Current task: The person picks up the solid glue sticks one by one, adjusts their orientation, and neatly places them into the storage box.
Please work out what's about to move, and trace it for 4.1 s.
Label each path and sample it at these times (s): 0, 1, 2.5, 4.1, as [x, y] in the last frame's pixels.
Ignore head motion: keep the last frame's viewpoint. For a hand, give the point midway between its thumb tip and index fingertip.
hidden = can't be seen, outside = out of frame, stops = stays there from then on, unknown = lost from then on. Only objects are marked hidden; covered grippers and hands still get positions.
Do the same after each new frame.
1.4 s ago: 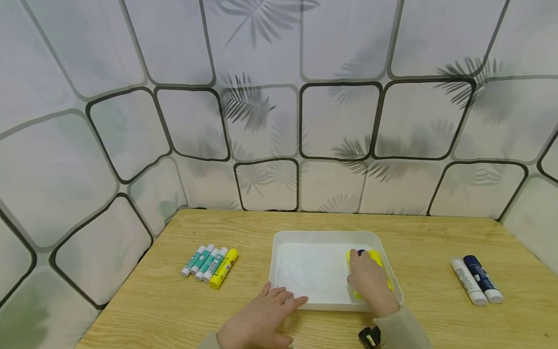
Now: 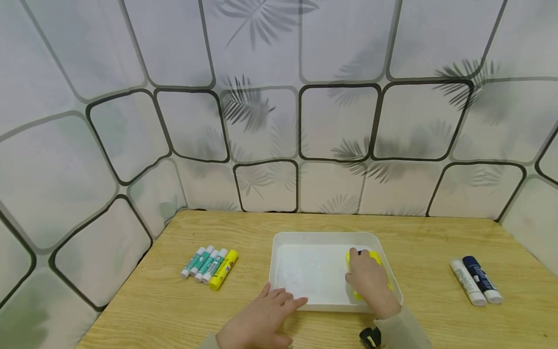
right hand: [351, 264] [358, 260] [390, 257] [435, 257]

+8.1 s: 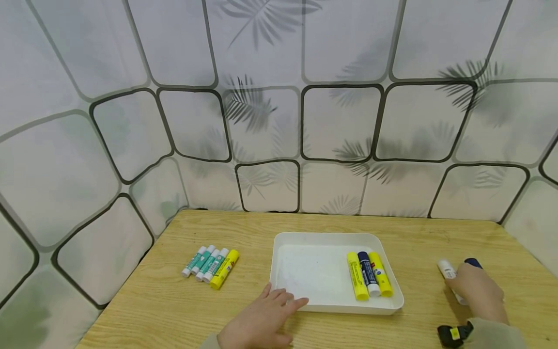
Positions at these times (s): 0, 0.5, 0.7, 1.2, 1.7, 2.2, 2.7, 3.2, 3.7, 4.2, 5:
white glue stick: hidden hidden hidden [446, 264] [442, 254] [436, 249] [416, 246] [379, 243] [354, 244] [345, 253] [335, 266]

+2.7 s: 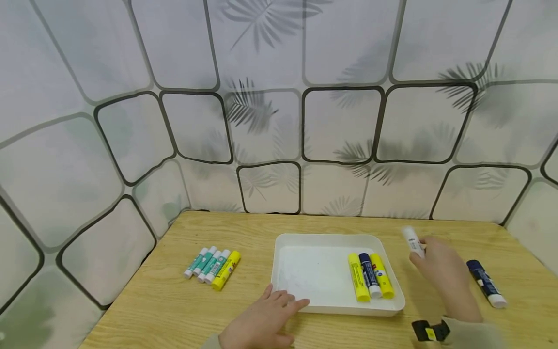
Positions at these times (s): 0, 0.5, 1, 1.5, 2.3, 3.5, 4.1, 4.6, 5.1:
white glue stick: [417, 247] [380, 244] [355, 245] [346, 254] [336, 267] [337, 273] [340, 275] stops
right hand: [416, 249] [380, 245] [355, 246] [346, 253] [338, 269] [338, 273] [340, 270] stops

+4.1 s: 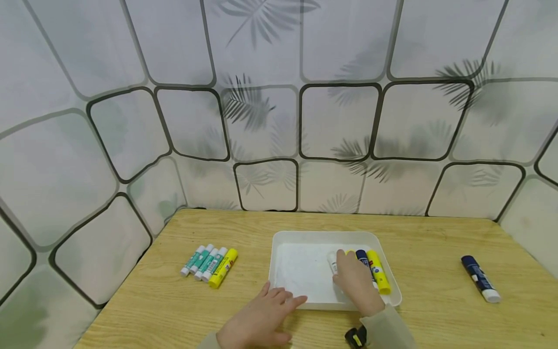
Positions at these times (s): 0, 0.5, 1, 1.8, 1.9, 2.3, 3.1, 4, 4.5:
right hand: [337, 267] [340, 266] [340, 267] [339, 267] [340, 266] [342, 260] [365, 252] [422, 251] [450, 256]

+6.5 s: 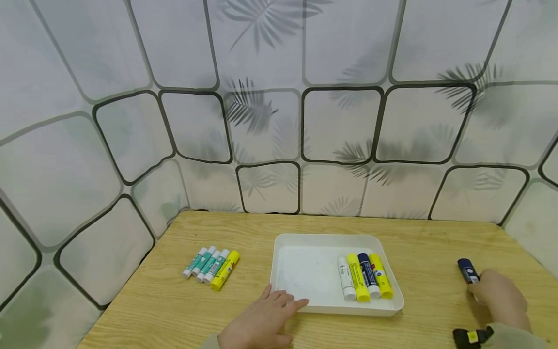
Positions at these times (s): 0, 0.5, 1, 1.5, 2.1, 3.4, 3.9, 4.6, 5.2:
navy blue glue stick: [474, 281] [467, 272] [459, 263] [454, 252] [439, 247] [375, 236] [358, 242] [342, 258] [339, 264]

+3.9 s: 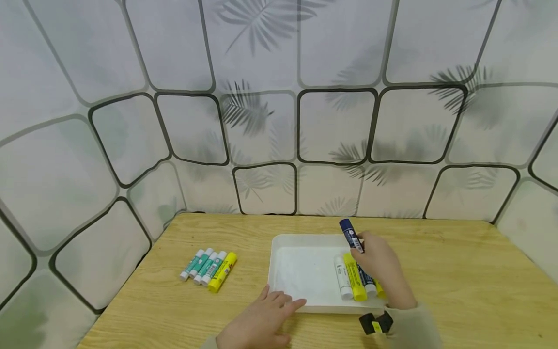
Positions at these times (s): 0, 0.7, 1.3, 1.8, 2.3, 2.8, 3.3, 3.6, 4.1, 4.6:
navy blue glue stick: [354, 241] [339, 258] [336, 264] [337, 270] [334, 273] stops
right hand: [355, 242] [341, 261] [336, 269] [337, 271] [333, 273] [328, 274] stops

